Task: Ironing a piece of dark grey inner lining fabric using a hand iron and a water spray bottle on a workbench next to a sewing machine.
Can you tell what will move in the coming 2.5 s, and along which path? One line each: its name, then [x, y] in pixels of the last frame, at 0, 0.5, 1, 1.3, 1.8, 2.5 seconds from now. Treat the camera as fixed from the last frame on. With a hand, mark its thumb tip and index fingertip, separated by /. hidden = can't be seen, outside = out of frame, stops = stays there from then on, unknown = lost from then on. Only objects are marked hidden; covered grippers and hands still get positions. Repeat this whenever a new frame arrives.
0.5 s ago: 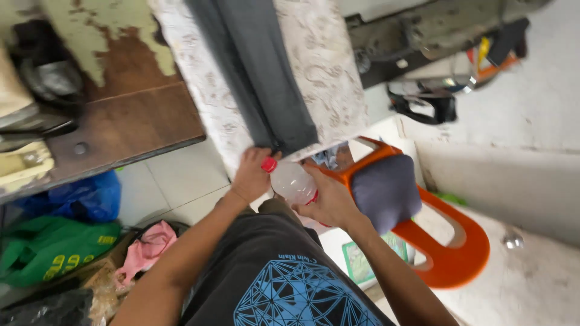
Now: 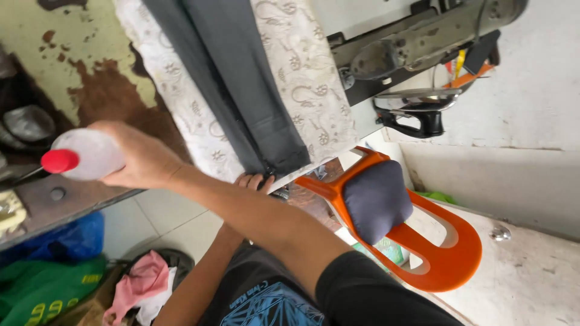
clear plastic water bottle with red cap and label: [89, 154] [98, 147] stops
chrome hand iron with black handle: [414, 110] [414, 110] [406, 136] [313, 200] [283, 191] [264, 153]
left hand: [272, 197]/[269, 178] [269, 198]/[273, 180] [270, 196]/[272, 182] [266, 199]/[268, 188] [253, 182]/[255, 171] [237, 99]/[220, 69]
right hand: [101, 180]/[87, 128] [346, 169]/[354, 163] [408, 138]/[426, 124] [304, 207]/[311, 176] [274, 193]/[286, 170] [256, 150]/[272, 131]

